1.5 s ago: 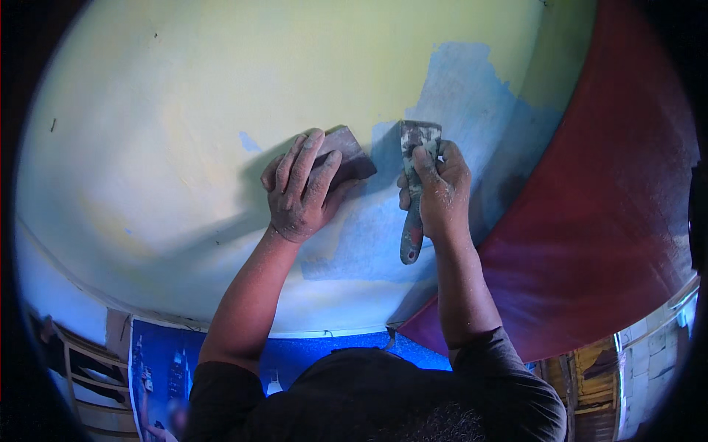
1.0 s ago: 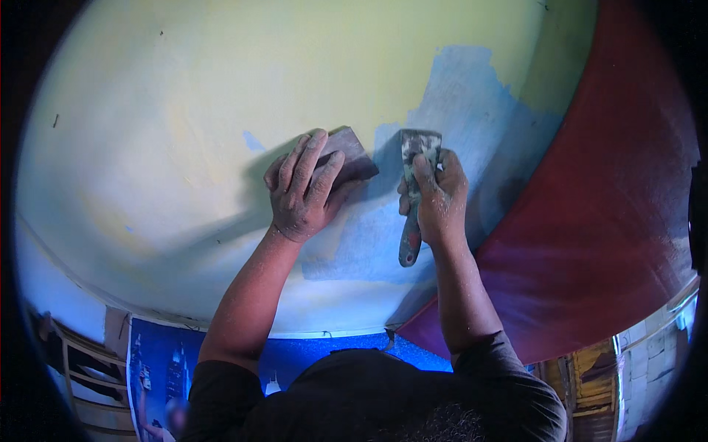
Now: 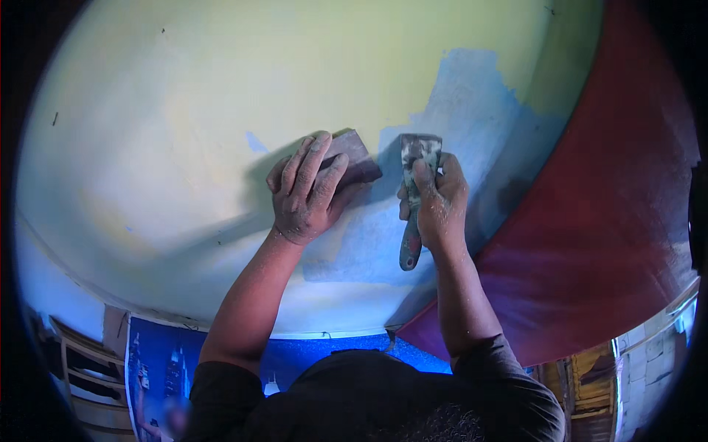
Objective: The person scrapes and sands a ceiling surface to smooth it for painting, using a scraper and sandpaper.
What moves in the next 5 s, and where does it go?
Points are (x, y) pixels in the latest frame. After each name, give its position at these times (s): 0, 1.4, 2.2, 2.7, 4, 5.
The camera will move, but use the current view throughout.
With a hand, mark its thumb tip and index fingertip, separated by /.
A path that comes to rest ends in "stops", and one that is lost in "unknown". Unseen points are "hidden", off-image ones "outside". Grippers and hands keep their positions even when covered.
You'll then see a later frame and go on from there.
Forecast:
paint-stained metal scraper: (417, 196) (420, 180) (421, 185) (420, 187) (415, 211) (413, 289)
right hand: (419, 156)/(418, 168) (422, 143)/(422, 154) (422, 150)/(423, 160) (422, 154)/(424, 163) (417, 170)/(415, 175) (408, 268)/(410, 273)

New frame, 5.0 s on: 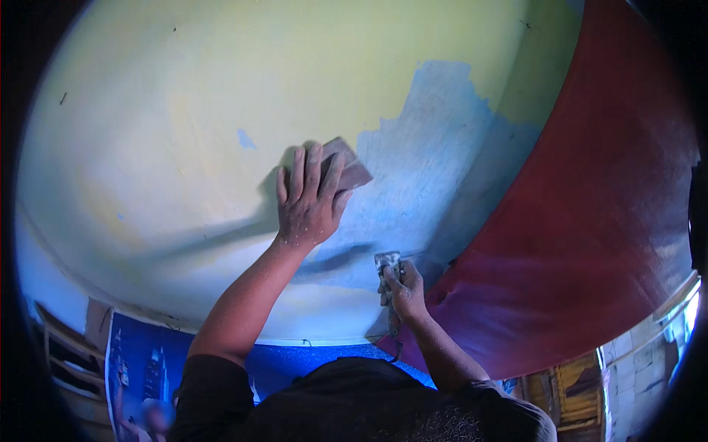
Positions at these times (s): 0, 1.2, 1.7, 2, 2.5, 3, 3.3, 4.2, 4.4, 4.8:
brown folded sandpaper: (341, 167) (365, 126) (372, 134) (362, 158) (361, 110) (346, 204) (361, 147) (412, 88) (390, 137) (338, 173)
paint-stained metal scraper: (391, 287) (420, 188) (416, 186) (413, 187) (426, 186) (426, 184) (425, 184) (426, 183) (428, 186) (404, 191)
left hand: (347, 192)/(337, 157) (375, 157)/(358, 111) (379, 161)/(378, 122) (365, 182)/(364, 145) (365, 139)/(364, 94) (352, 224)/(350, 195) (367, 176)/(369, 136) (416, 124)/(421, 76) (389, 167)/(397, 126) (346, 192)/(337, 161)
right hand: (386, 267)/(388, 273) (418, 169)/(419, 170) (414, 169)/(416, 171) (411, 167)/(413, 170) (424, 166)/(427, 170) (425, 165)/(427, 173) (425, 165)/(427, 172) (430, 165)/(433, 162) (433, 171)/(434, 171) (403, 176)/(410, 160)

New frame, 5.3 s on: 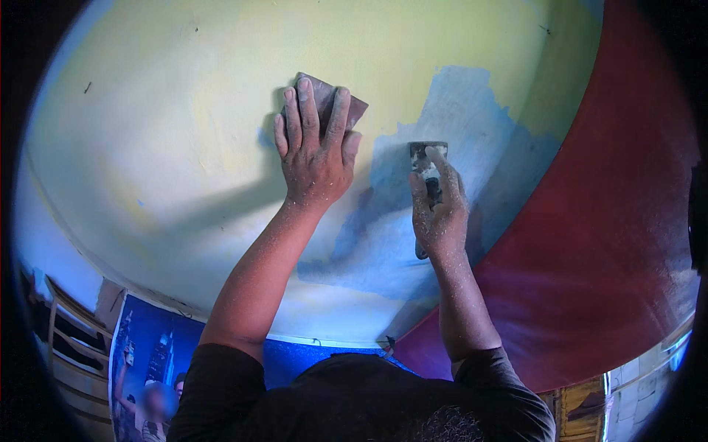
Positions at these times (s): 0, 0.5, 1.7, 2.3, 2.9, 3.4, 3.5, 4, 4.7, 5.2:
brown folded sandpaper: (327, 107) (329, 118) hidden (327, 124) (324, 134) (322, 141) (320, 140) hidden hidden (317, 145)
paint-stained metal scraper: (427, 193) (424, 195) (412, 189) (408, 193) (404, 188) (403, 188) (402, 176) (399, 190) (399, 185) (399, 191)
left hand: (354, 135)/(341, 92) (369, 155)/(365, 113) unknown
right hand: (420, 179)/(434, 149) (417, 178)/(429, 147) (404, 171)/(417, 142) (400, 174)/(412, 143) (396, 168)/(408, 139) (395, 165)/(406, 138) (394, 155)/(405, 127) (391, 168)/(402, 137) stops

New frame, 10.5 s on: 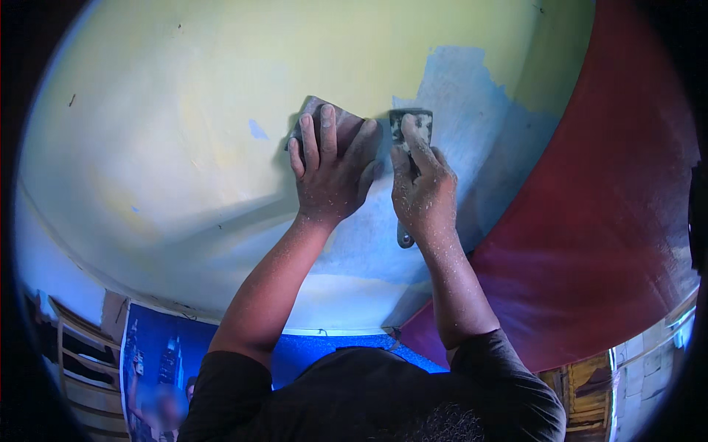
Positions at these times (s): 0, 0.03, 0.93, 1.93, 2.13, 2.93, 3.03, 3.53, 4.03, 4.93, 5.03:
paint-stained metal scraper: (409, 172) (412, 175) (412, 163) (412, 163) (413, 172) (413, 182) (410, 173) (407, 163) (412, 182) (407, 158) (410, 164)
right hand: (402, 158)/(409, 127) (403, 160)/(410, 128) (403, 142)/(408, 108) (402, 143)/(409, 108) (404, 154)/(408, 120) (403, 161)/(408, 127) (400, 153)/(405, 117) (397, 145)/(403, 108) (402, 158)/(406, 124) (398, 139)/(405, 101) (401, 146)/(408, 107)

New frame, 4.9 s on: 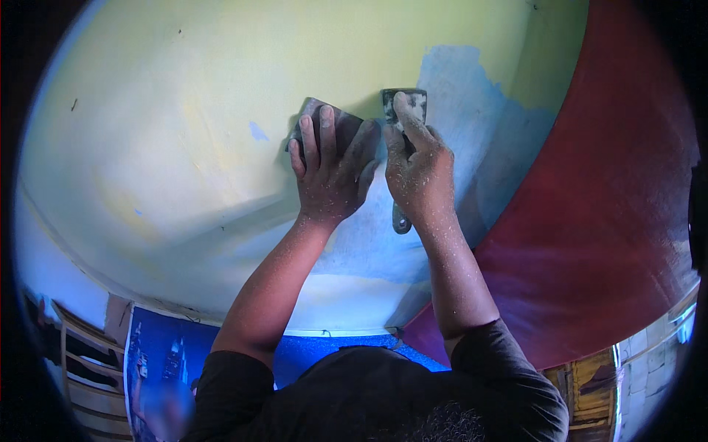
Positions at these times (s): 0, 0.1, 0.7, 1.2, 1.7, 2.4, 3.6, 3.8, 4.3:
paint-stained metal scraper: (404, 156) (406, 162) (410, 163) (415, 168) (410, 159) (414, 157) (422, 170) (416, 157) (425, 172)
right hand: (395, 138)/(401, 101) (397, 144)/(403, 107) (402, 142)/(407, 109) (406, 145)/(412, 112) (402, 138)/(407, 104) (406, 137)/(412, 103) (413, 147)/(419, 117) (407, 132)/(414, 100) (416, 145)/(422, 114)

